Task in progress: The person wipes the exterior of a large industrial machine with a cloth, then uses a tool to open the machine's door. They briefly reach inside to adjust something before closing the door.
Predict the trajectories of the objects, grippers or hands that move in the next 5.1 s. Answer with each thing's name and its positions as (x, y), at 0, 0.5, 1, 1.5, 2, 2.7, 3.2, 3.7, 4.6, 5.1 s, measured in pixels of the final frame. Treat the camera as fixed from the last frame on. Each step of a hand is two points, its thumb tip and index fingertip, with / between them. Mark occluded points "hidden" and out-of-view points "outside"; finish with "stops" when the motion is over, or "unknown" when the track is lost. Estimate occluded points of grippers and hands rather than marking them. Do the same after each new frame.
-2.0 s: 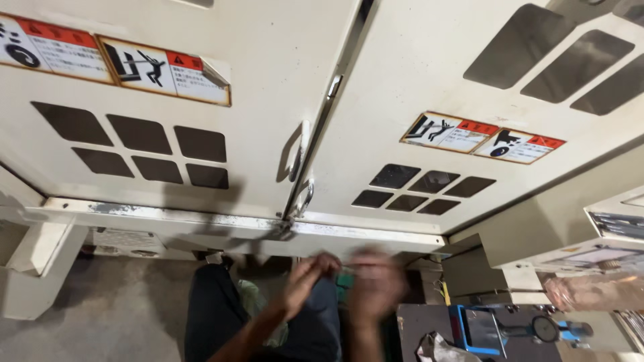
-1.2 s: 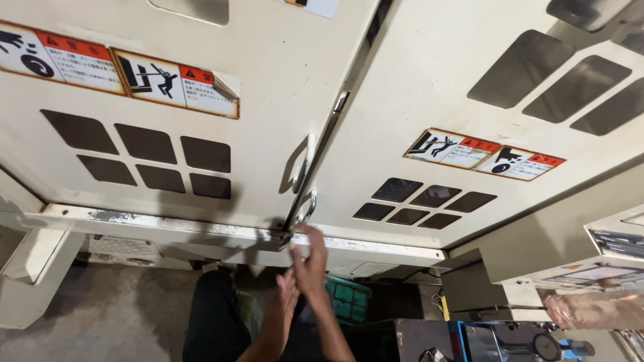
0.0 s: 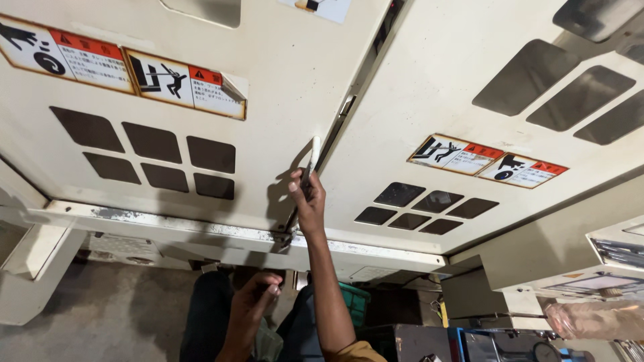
cream sliding machine door with peeling warning label: (161, 78) (164, 76) (161, 79) (152, 76) (153, 76) (147, 81) (225, 82) (206, 62) (129, 66) (129, 68)
left hand: (274, 286)/(277, 284) (320, 174)/(298, 140) (322, 169)/(318, 139) (321, 177)/(309, 140) (317, 188)/(303, 157) (313, 190)/(297, 163) (306, 196)/(292, 168) (307, 196)/(293, 166) (322, 193)/(307, 163) (324, 196)/(312, 163)
right hand: (291, 182)/(292, 177) (293, 165)/(290, 171) (293, 178)/(300, 168) (288, 181)/(296, 165) (288, 186)/(293, 172) (290, 189)/(290, 176) (290, 185)/(277, 174) (289, 189)/(285, 175) (288, 192)/(293, 176) (295, 190)/(294, 182)

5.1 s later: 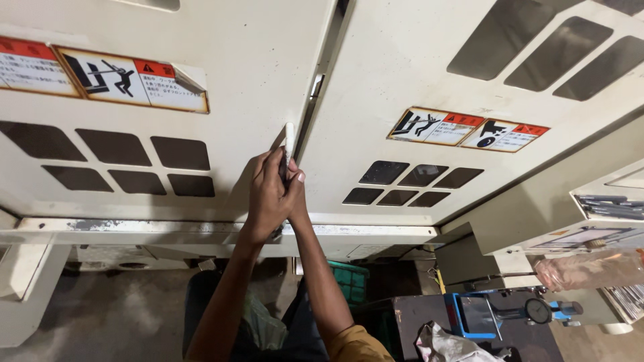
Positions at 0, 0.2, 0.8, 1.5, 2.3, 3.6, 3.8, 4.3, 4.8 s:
cream sliding machine door with peeling warning label: (105, 78) (106, 77) (106, 79) (108, 91) (100, 91) (122, 83) (124, 84) (121, 82) (117, 83)
left hand: (301, 174)/(286, 146) (301, 174)/(283, 145) (299, 175)/(278, 148) (300, 183)/(286, 159) (297, 184)/(280, 162) (307, 180)/(291, 153) stops
right hand: (276, 173)/(275, 165) (276, 172)/(275, 164) (276, 175)/(275, 161) (278, 181)/(270, 177) (292, 180)/(276, 169) (279, 178)/(281, 173) stops

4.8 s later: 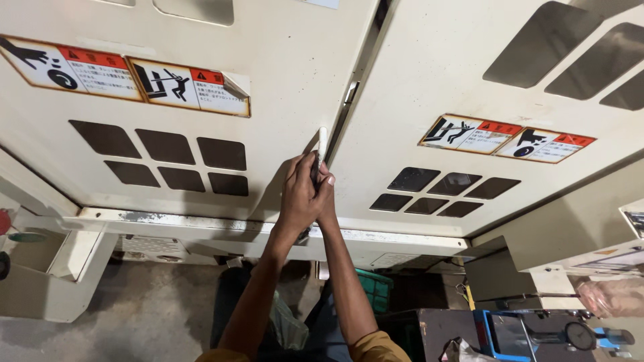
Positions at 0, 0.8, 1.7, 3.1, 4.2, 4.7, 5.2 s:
cream sliding machine door with peeling warning label: (165, 83) (162, 86) (163, 85) (168, 82) (168, 81) (171, 80) (188, 60)
left hand: (330, 178)/(314, 151) (331, 181)/(317, 154) (331, 179)/(317, 152) (330, 176)/(316, 150) (330, 176)/(317, 150) (331, 175)/(315, 149) (330, 162)/(317, 134)
right hand: (304, 177)/(305, 166) (313, 175)/(307, 170) (315, 173)/(307, 170) (307, 172)/(306, 165) (305, 176)/(307, 165) (313, 173)/(311, 163) (323, 153)/(314, 143)

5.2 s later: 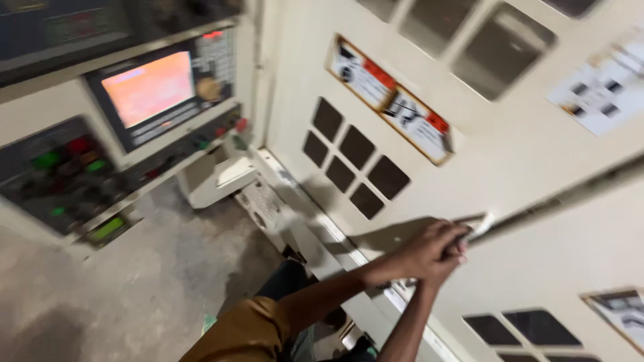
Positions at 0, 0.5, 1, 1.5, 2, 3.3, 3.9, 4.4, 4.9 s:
cream sliding machine door with peeling warning label: (404, 111) (409, 106) (407, 109) (390, 118) (383, 117) (382, 117) (386, 118) stops
left hand: (462, 259)/(468, 228) (464, 254)/(467, 222) (465, 258)/(471, 226) (460, 273)/(462, 240) (456, 274)/(459, 243) (455, 274)/(458, 242) (456, 272)/(459, 241) stops
right hand: (452, 247)/(449, 233) (457, 235)/(453, 220) (461, 242)/(457, 228) (439, 261)/(437, 251) (433, 257)/(434, 249) (435, 258)/(431, 249) (436, 252)/(427, 245) (444, 254)/(427, 238) (443, 255)/(427, 242)

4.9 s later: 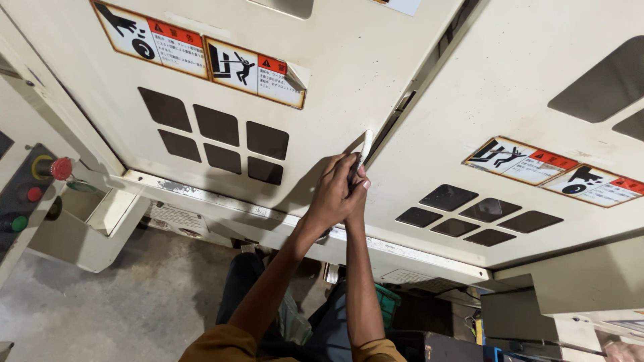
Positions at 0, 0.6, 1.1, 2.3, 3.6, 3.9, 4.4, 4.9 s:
right hand: (352, 174)/(334, 170) (352, 174)/(332, 169) (351, 176)/(330, 170) (344, 171)/(336, 168) (336, 177)/(340, 169) (336, 179)/(342, 167) (342, 176)/(340, 173) (337, 179)/(341, 175)

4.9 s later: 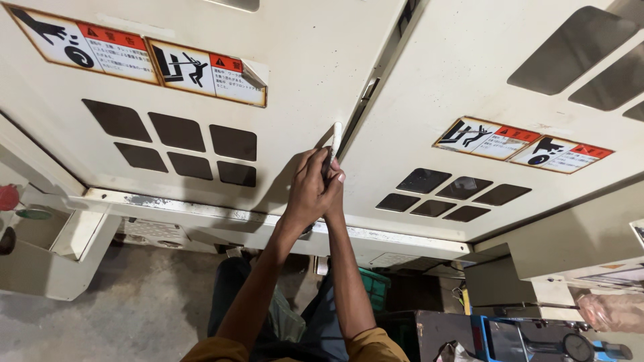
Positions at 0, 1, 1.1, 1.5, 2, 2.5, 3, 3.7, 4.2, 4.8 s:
left hand: (340, 176)/(328, 148) (341, 175)/(328, 149) (341, 175)/(328, 149) (341, 175)/(328, 149) (340, 175)/(326, 149) (339, 175)/(325, 149) (337, 175)/(323, 149) (334, 159)/(328, 153) (329, 159)/(324, 152) (332, 165)/(319, 148)
right hand: (313, 173)/(317, 169) (324, 169)/(314, 172) (322, 170)/(316, 170) (320, 171)/(314, 173) (321, 170)/(314, 170) (318, 170)/(315, 170) (322, 167)/(314, 162) (314, 165)/(309, 167) (308, 166)/(305, 168) (320, 161)/(311, 153)

